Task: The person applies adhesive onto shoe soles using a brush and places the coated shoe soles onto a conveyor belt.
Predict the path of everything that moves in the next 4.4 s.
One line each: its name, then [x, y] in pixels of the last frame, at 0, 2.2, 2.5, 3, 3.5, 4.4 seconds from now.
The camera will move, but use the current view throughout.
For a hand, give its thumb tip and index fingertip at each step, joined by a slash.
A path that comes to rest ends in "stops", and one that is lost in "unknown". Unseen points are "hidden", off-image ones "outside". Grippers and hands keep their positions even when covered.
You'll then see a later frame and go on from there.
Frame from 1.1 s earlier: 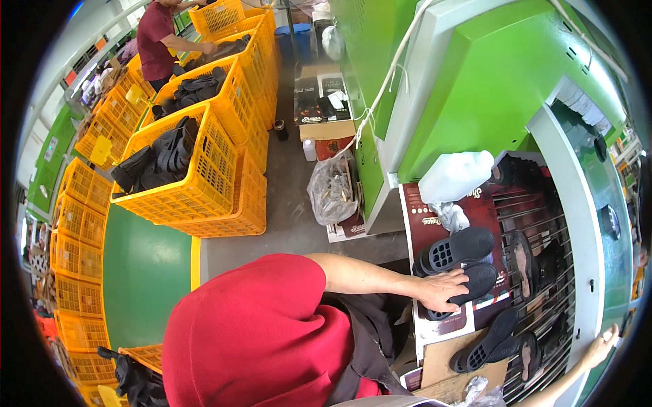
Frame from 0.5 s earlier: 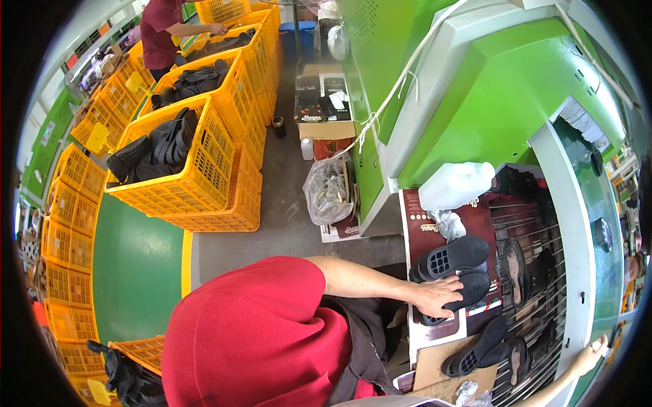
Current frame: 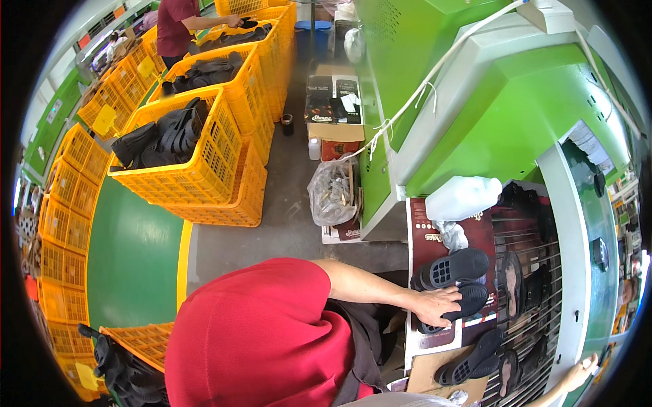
left hand: [443, 326]/[458, 309] [449, 397]/outside [390, 358]/[397, 359] [308, 281]/[353, 298] [319, 283]/[355, 305] [319, 281]/[356, 306]

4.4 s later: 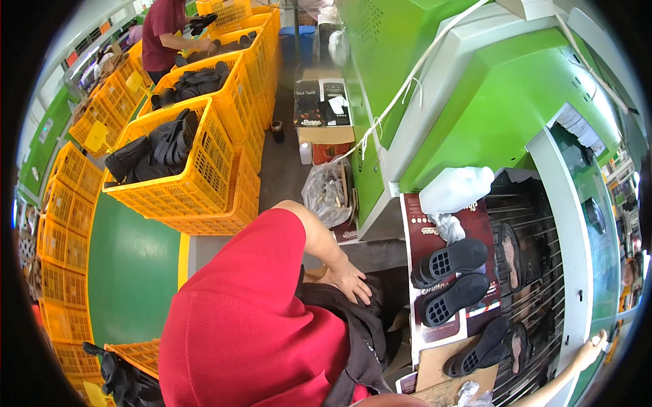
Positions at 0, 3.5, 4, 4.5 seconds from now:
left hand: [317, 285]/[356, 306] outside outside outside

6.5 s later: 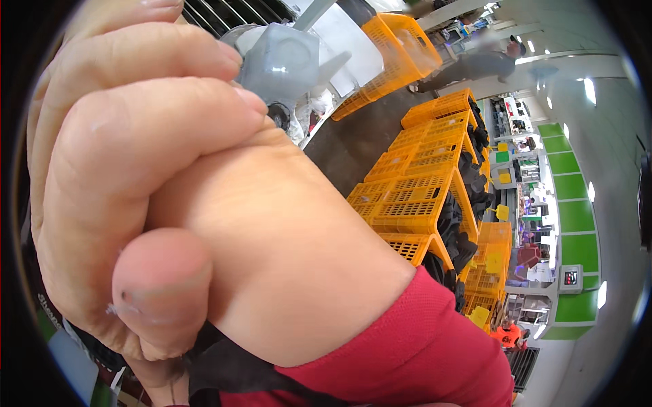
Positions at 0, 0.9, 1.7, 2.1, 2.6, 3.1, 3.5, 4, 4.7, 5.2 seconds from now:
wooden-handled glue brush: hidden hidden [176, 235] [200, 276] [199, 285] [196, 280] [186, 275] [180, 294] stops
left hand: [298, 207]/[297, 147] [208, 298]/[200, 287] [220, 324]/[215, 314] [224, 318]/[218, 309] [223, 316]/[217, 308] [222, 313]/[216, 304] [218, 303]/[214, 296] [218, 302]/[214, 297] [237, 303]/[226, 293] [228, 299]/[221, 291]

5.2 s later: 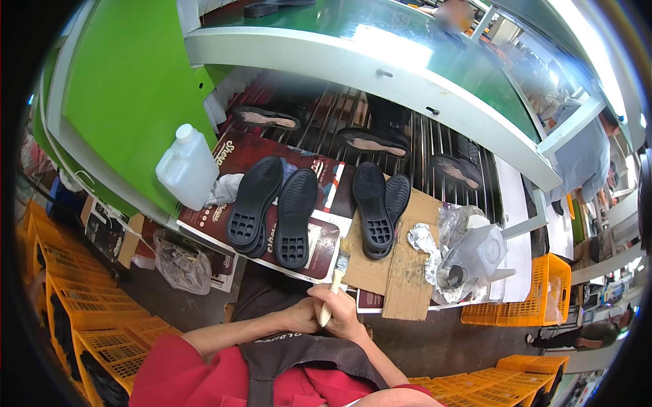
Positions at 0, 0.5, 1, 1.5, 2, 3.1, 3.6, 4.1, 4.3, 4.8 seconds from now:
wooden-handled glue brush: [335, 284] [338, 282] [331, 290] [332, 291] [328, 290] [325, 288] stops
left hand: [331, 320]/[336, 312] [334, 323]/[339, 318] [339, 320]/[341, 315] [340, 320]/[341, 315] [339, 317]/[341, 312] [344, 314]/[346, 304] stops
right hand: [316, 301]/[313, 292] [320, 296]/[315, 289] [318, 288]/[316, 288] [318, 288]/[317, 288] [314, 287]/[314, 287] [311, 284]/[309, 284] [310, 284]/[308, 282] unknown

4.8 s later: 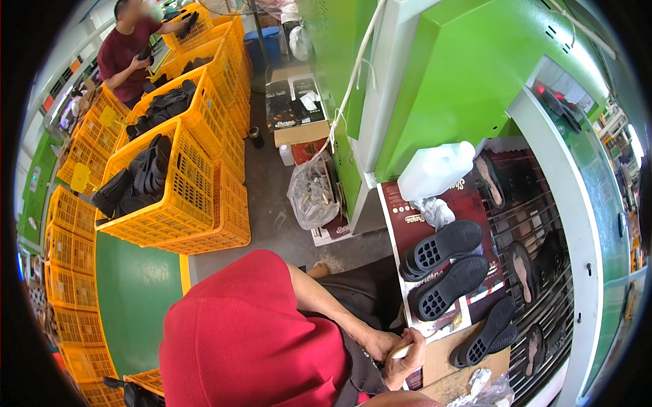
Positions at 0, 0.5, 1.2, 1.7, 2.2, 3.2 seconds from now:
wooden-handled glue brush: [416, 345] [416, 345] [416, 346] [448, 386] [449, 405] [451, 400]
black rubber shoe sole: [487, 333] [487, 333] [487, 333] [487, 333] [487, 333] [502, 316]
left hand: [390, 366]/[399, 363] [391, 366]/[403, 361] [383, 364]/[396, 361] [402, 370]/[407, 372] [465, 340]/[481, 325] [472, 337]/[497, 296]

